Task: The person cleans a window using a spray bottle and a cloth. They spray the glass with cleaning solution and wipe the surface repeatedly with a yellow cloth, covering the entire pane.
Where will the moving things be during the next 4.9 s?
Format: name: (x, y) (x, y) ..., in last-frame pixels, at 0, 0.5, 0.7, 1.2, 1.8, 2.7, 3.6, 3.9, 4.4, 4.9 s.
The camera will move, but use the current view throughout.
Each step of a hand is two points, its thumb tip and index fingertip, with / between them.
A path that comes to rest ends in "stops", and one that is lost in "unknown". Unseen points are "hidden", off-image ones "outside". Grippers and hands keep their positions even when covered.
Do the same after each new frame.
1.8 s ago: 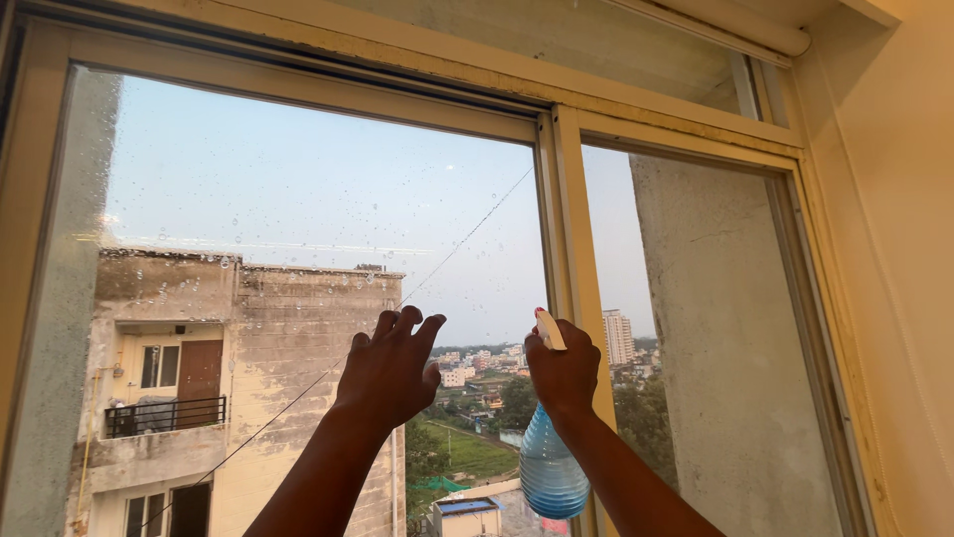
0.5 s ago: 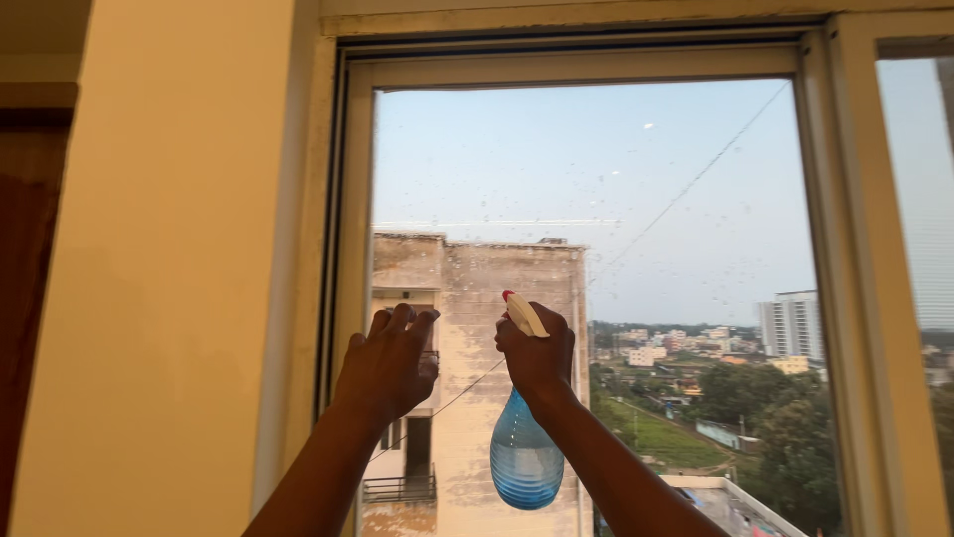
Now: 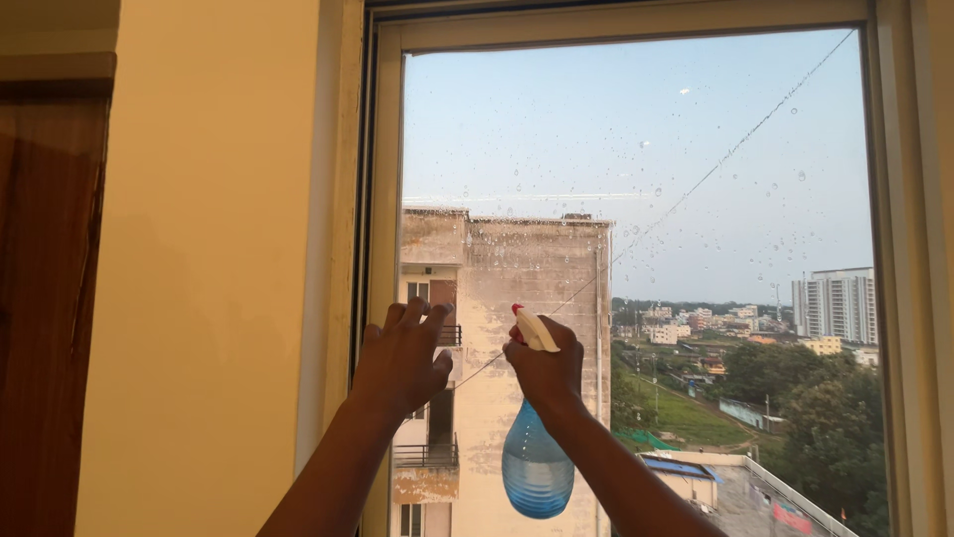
blue spray bottle: (537, 428) (608, 442) (651, 441) (790, 465) (846, 503) (665, 488) (562, 514) (556, 535) outside outside
left hand: (441, 360)/(441, 308) (507, 359)/(507, 314) (527, 361)/(526, 316) (615, 376)/(612, 332) (646, 392)/(644, 343) (496, 401)/(495, 351) (423, 410)/(420, 370) (416, 419)/(410, 383) (434, 491)/(427, 443) (530, 520)/(521, 472)
right hand: (507, 344)/(515, 342) (580, 352)/(585, 351) (620, 350)/(630, 327) (761, 355)/(759, 327) (816, 384)/(811, 367) (636, 378)/(633, 367) (514, 413)/(520, 409) (502, 436)/(505, 434) (535, 501)/(544, 503) (656, 521)/(657, 519)

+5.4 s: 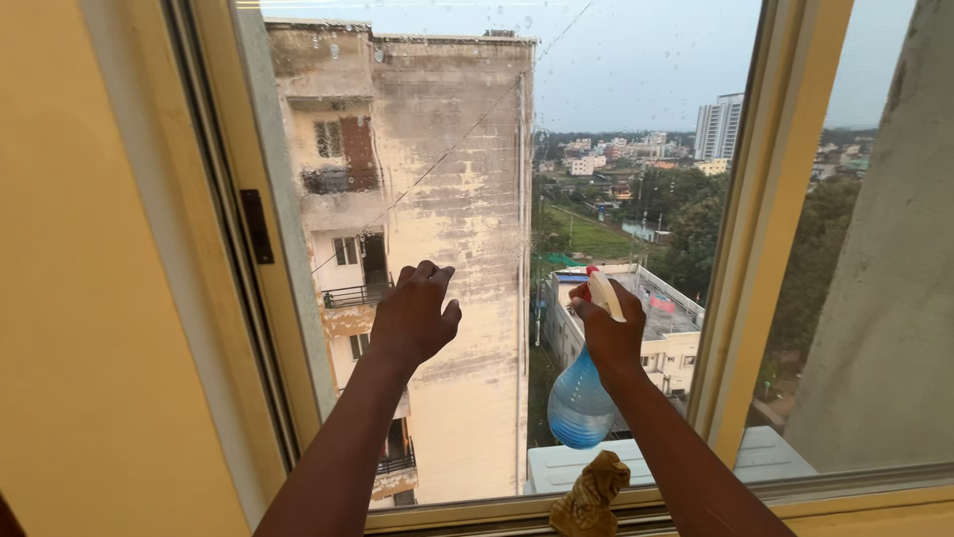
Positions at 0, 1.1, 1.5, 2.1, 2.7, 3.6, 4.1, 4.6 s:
blue spray bottle: (586, 373) (706, 407) (656, 397) (527, 429) (478, 460) (544, 482) (649, 509) (636, 486)
left hand: (454, 307)/(446, 274) (575, 323)/(570, 289) (533, 316)/(526, 284) (408, 345)/(399, 313) (365, 373)/(356, 339) (413, 386)/(407, 355) (507, 402)/(505, 370) (523, 399)/(522, 365)
right hand: (580, 299)/(583, 278) (703, 325)/(706, 320) (643, 320)/(644, 319) (491, 352)/(496, 354) (437, 380)/(446, 388) (526, 403)/(533, 405) (658, 431)/(665, 425) (620, 418)/(626, 415)

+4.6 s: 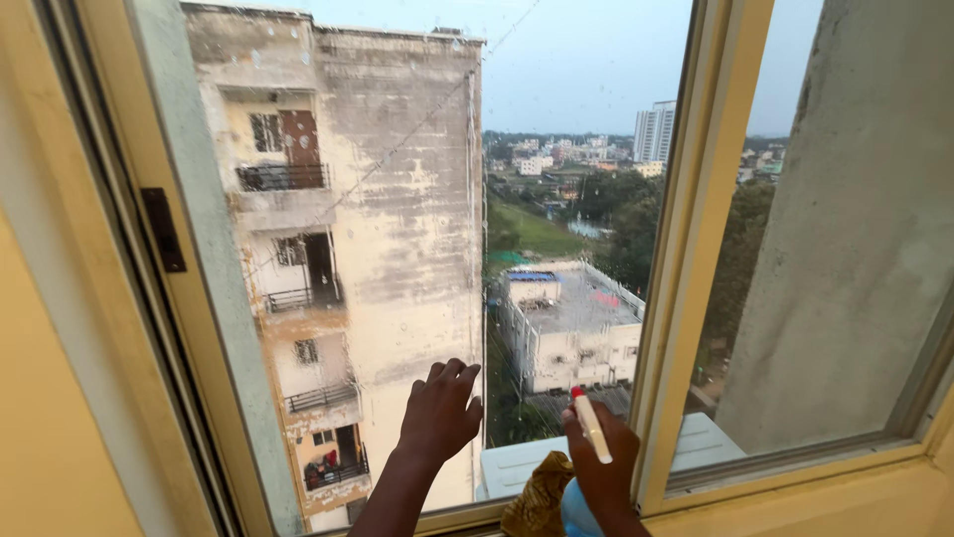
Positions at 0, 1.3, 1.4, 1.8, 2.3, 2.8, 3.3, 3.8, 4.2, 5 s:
blue spray bottle: (586, 480) (531, 321) (527, 306) (501, 274) (557, 217) (634, 189) (619, 147) (475, 242) (419, 362) (404, 522)
left hand: (475, 401)/(473, 367) (413, 252)/(410, 216) (410, 239)/(408, 201) (377, 204)/(374, 163) (396, 161)/(394, 117) (476, 125)/(478, 80) (462, 81)/(460, 34) (334, 183)/(330, 142) (280, 324)/(274, 294) (286, 440)/(280, 402)
right hand: (570, 415)/(575, 412) (507, 231)/(507, 236) (506, 214)/(498, 217) (471, 178)/(469, 182) (551, 102)/(550, 85) (646, 68)/(631, 81) (637, 19)/(631, 1) (450, 141)/(447, 137) (371, 280)/(377, 285) (357, 441)/(364, 439)

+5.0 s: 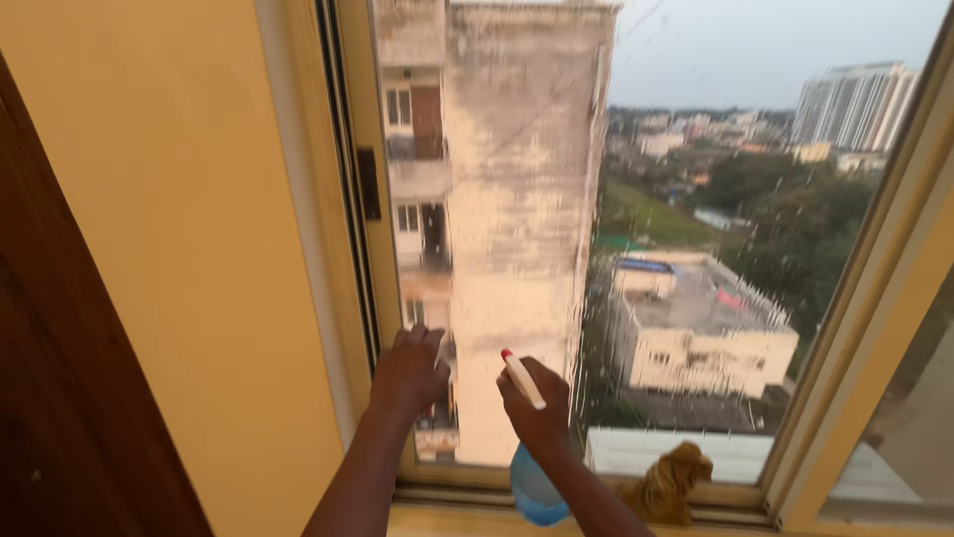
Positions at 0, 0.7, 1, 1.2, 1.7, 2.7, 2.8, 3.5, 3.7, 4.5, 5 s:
blue spray bottle: (538, 452) (552, 467) (553, 484) (548, 486) (573, 506) outside outside outside outside (794, 503) (865, 501)
left hand: (441, 366)/(437, 335) (444, 378)/(440, 356) (442, 383)/(440, 358) (438, 391)/(435, 366) (448, 401)/(447, 376) (568, 411)/(566, 391) (582, 414)/(580, 392) (648, 418)/(648, 394) (648, 417)/(648, 394) (647, 406)/(651, 389) (664, 434)/(667, 418)
right hand: (502, 376)/(508, 376) (528, 418)/(522, 403) (508, 436)/(505, 434) (512, 445)/(504, 426) (537, 448)/(537, 447) (690, 472)/(690, 465) (718, 475)/(717, 466) (781, 481)/(783, 476) (788, 482)/(787, 474) (769, 425)/(800, 452) (853, 435)/(883, 461)

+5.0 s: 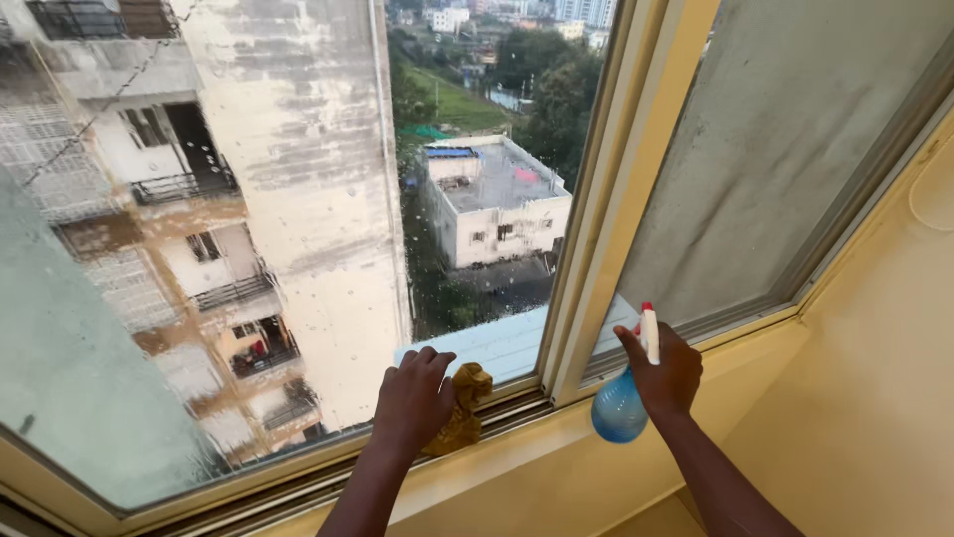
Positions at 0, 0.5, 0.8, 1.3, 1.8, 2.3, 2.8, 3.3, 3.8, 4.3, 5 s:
blue spray bottle: (626, 388) (591, 387) (562, 371) (568, 365) (613, 390) (606, 393) (615, 395) (591, 400) (552, 372) (554, 375) (554, 404)
yellow striped cloth: (459, 410) (459, 410) (459, 410) (459, 410) (476, 407) (474, 408) (476, 410) (468, 409) (450, 414) (444, 411) (447, 365)
left hand: (447, 383)/(450, 360) (445, 390)/(448, 366) (438, 402)/(443, 376) (458, 403)/(456, 367) (473, 394)/(466, 390) (468, 395)/(462, 391) (470, 392)/(464, 393) (458, 387)/(452, 386) (443, 388)/(435, 386) (431, 378)/(423, 376) (427, 307)/(428, 303)
right hand: (615, 330)/(637, 344) (548, 355)/(561, 331) (517, 361)/(531, 337) (523, 360)/(537, 336) (568, 386)/(566, 362) (589, 386)/(593, 375) (612, 386)/(610, 365) (586, 392)/(586, 379) (532, 365)/(528, 344) (528, 344)/(536, 303) (471, 355)/(474, 342)

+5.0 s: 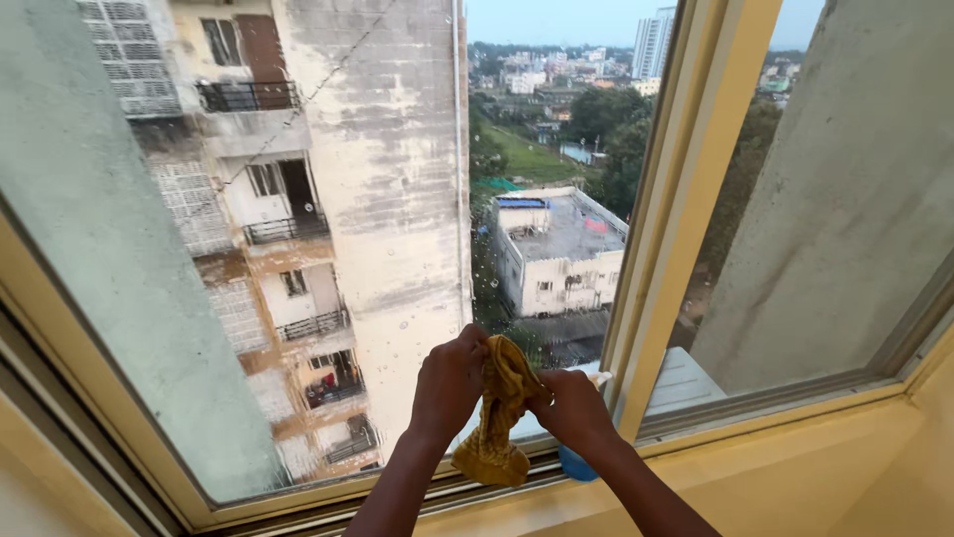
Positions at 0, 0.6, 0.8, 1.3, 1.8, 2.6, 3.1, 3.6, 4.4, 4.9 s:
yellow striped cloth: (499, 407) (499, 363) (500, 364) (480, 352) (481, 349) (452, 346) (466, 292) (481, 250) (548, 94) outside
left hand: (482, 348)/(483, 344) (452, 291)/(455, 294) (463, 299)/(472, 301) (476, 288)/(468, 275) (468, 324)/(458, 286) (423, 271)/(438, 299) (438, 268)/(398, 217) (451, 197)/(433, 193) (550, 30)/outside outside
right hand: (522, 400)/(527, 387) (523, 322)/(516, 321) (526, 316)/(517, 310) (500, 306)/(488, 280) (511, 278)/(487, 268) (489, 307)/(499, 255) (499, 265)/(493, 221) (521, 198)/(527, 162) (540, 81)/outside outside

